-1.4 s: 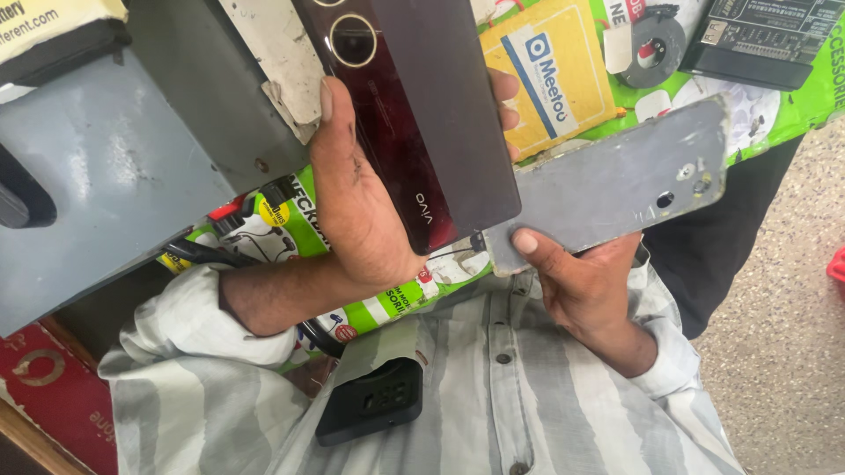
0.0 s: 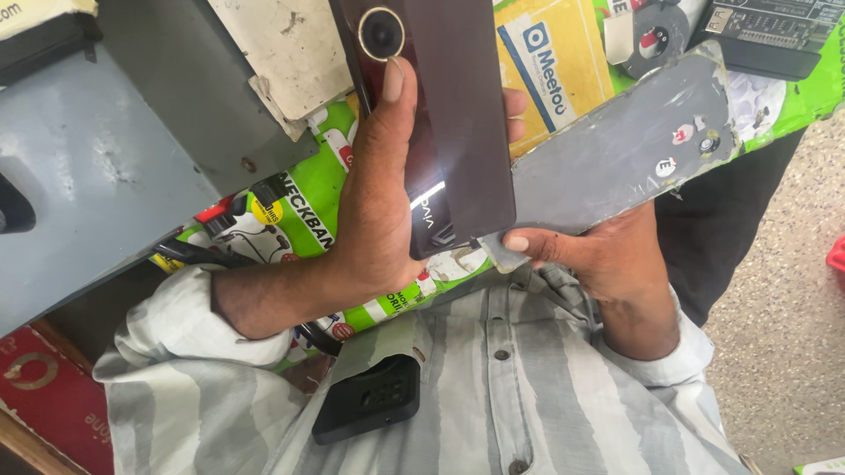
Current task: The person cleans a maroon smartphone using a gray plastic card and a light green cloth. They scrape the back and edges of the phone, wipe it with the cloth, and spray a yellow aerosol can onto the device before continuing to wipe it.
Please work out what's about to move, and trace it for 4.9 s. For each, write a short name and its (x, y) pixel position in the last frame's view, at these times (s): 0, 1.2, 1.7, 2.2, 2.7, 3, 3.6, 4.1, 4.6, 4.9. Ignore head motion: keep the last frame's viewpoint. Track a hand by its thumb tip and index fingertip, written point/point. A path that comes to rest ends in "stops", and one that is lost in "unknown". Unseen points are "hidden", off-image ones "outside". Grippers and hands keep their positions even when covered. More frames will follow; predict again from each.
maroon Vivo smartphone: (436, 106) (436, 108) (426, 108) (428, 112) (442, 121) (416, 115) (414, 110) (414, 121) (408, 122) (402, 121)
gray plastic card: (614, 158) (603, 180) (594, 172) (585, 184) (603, 186) (599, 184) (593, 189) (569, 201) (553, 211) (554, 212)
left hand: (386, 71)/(483, 94) (385, 72)/(481, 94) (347, 82)/(459, 104) (353, 98)/(463, 114) (367, 100)/(488, 136) (329, 111)/(458, 121) (330, 111)/(448, 103) (353, 118)/(457, 110) (320, 135)/(442, 104) (303, 146)/(436, 109)
right hand: (509, 239)/(544, 132) (499, 242)/(544, 128) (522, 237)/(543, 129) (508, 237)/(529, 159) (517, 240)/(541, 134) (525, 240)/(538, 152) (511, 244)/(524, 194) (493, 253)/(501, 210) (485, 258)/(491, 225) (485, 257)/(490, 222)

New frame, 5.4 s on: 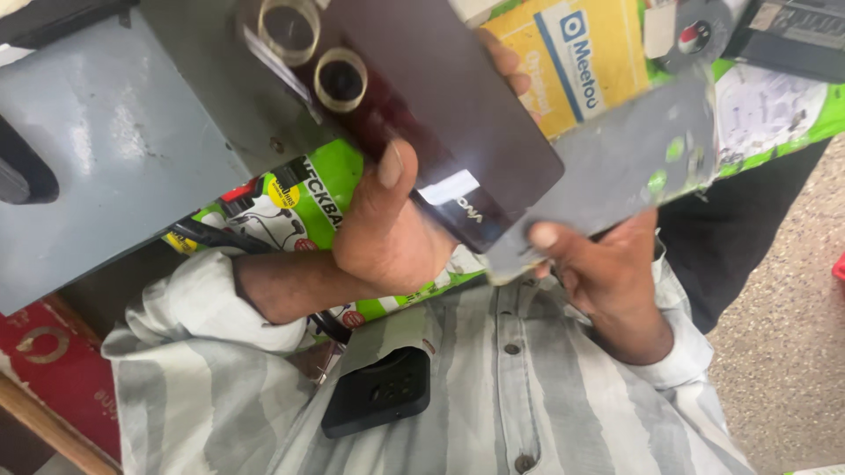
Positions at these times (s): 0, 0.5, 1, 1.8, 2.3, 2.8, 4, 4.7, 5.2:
maroon Vivo smartphone: (409, 106) (364, 113) (362, 107) (361, 116) (373, 112) (530, 109) (533, 101) (602, 41) (528, 118)
gray plastic card: (610, 165) (626, 191) (611, 201) (595, 211) (588, 207) (826, 83) outside stops
left hand: (391, 148)/(456, 69) (436, 132)/(408, 53) (426, 119)/(418, 52) (414, 126)/(415, 63) (418, 134)/(424, 75) (404, 153)/(474, 22) (539, 173)/(491, 69) (559, 181)/(560, 116) (545, 180)/(483, 58)
right hand: (539, 230)/(548, 178) (544, 242)/(544, 196) (530, 245)/(531, 210) (519, 244)/(518, 215) (507, 242)/(511, 200) (709, 145)/(709, 135) outside (516, 21)/outside outside

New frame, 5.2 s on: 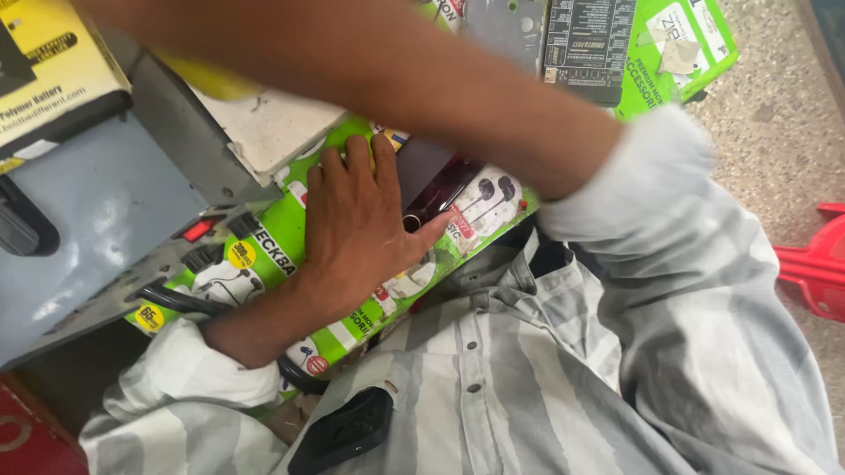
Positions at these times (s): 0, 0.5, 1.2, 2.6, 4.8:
yellow aerosol can: (211, 79) (601, 225) (512, 268) (547, 224) (233, 104)
left hand: (448, 219)/(375, 141) (459, 219)/(413, 163) (483, 366)/(481, 283) (444, 403)/(434, 325) (450, 231)/(419, 141)
right hand: (371, 102)/(329, 47) (590, 210)/(695, 130) (563, 281)/(577, 165) (516, 215)/(544, 159) unknown

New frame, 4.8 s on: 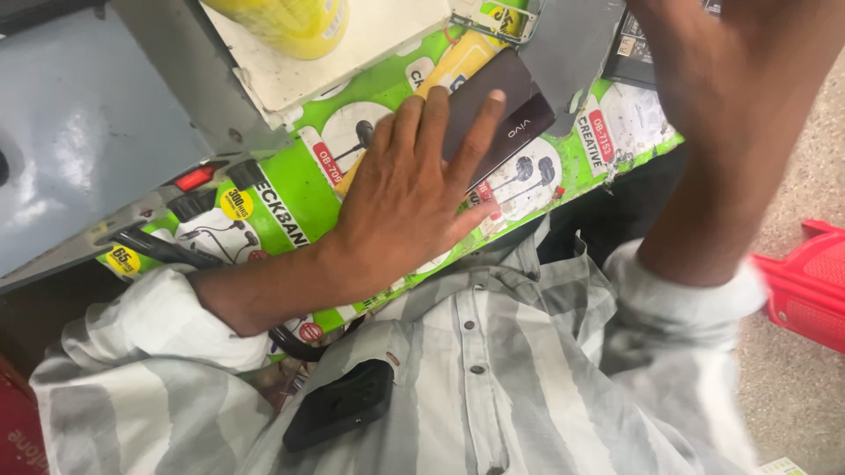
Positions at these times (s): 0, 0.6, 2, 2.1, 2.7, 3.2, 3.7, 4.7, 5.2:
maroon Vivo smartphone: (469, 132) (514, 157) (499, 138) (497, 140) (502, 143) (507, 144) (505, 136) stops
gray plastic card: (576, 46) (643, 77) (695, 103) (691, 104) (686, 125) (693, 120) (684, 147) (714, 153) (716, 147)
left hand: (489, 203)/(488, 92) (515, 215)/(505, 98) (504, 209)/(476, 77) (504, 210)/(476, 80) (507, 208)/(483, 85) (511, 206)/(492, 84) (518, 203)/(478, 75) stops

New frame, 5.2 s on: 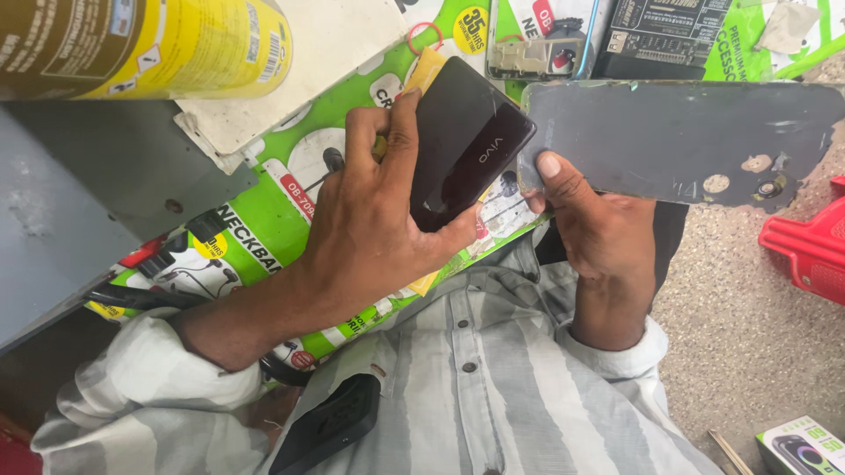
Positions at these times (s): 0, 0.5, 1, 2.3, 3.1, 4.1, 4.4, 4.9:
gray plastic card: (673, 142) (659, 148) (649, 150) (651, 135) (644, 149) (629, 191) (626, 200) (629, 211)
left hand: (471, 220)/(410, 90) (469, 222)/(414, 95) (468, 217)/(402, 100) stops
right hand: (548, 164)/(561, 142) (568, 151)/(569, 119) (561, 141)/(561, 113) (547, 152)/(559, 124) (536, 169)/(552, 139) (532, 179)/(548, 158) (530, 182)/(547, 160) (529, 185)/(541, 168)

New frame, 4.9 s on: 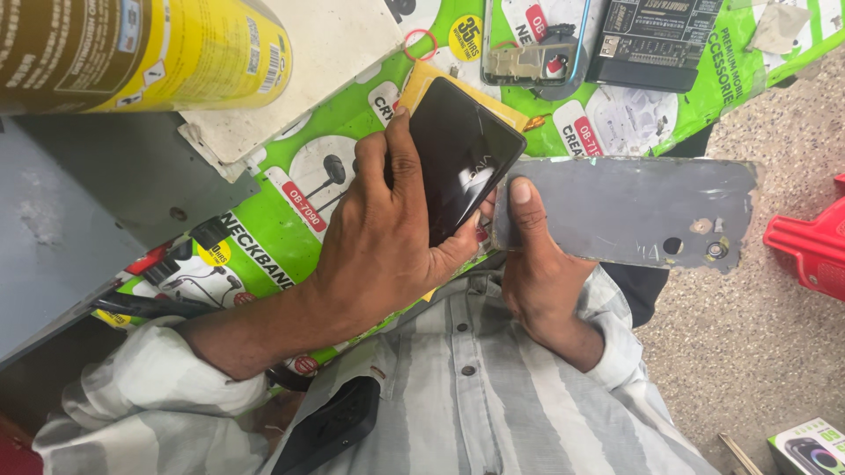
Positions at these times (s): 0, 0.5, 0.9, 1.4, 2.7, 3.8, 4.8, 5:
maroon Vivo smartphone: (452, 161) (460, 173) (464, 174) (460, 171) (468, 160) (467, 154) (465, 163) (461, 167)
gray plastic card: (623, 211) (648, 161) (645, 162) (633, 160) (635, 167) (617, 219) (627, 272) (700, 259)
left hand: (473, 226)/(397, 112) (474, 232)/(421, 120) (477, 233)/(421, 124) (476, 232)/(420, 117) (446, 235)/(420, 115) (470, 228)/(411, 107) (469, 248)/(426, 121) (466, 254)/(425, 124)
right hand: (524, 187)/(535, 170) (525, 196)/(538, 171) (521, 201)/(535, 175) (513, 202)/(528, 176) (521, 194)/(524, 171) (535, 195)/(523, 182) (550, 224)/(513, 200) (610, 202)/(606, 166)

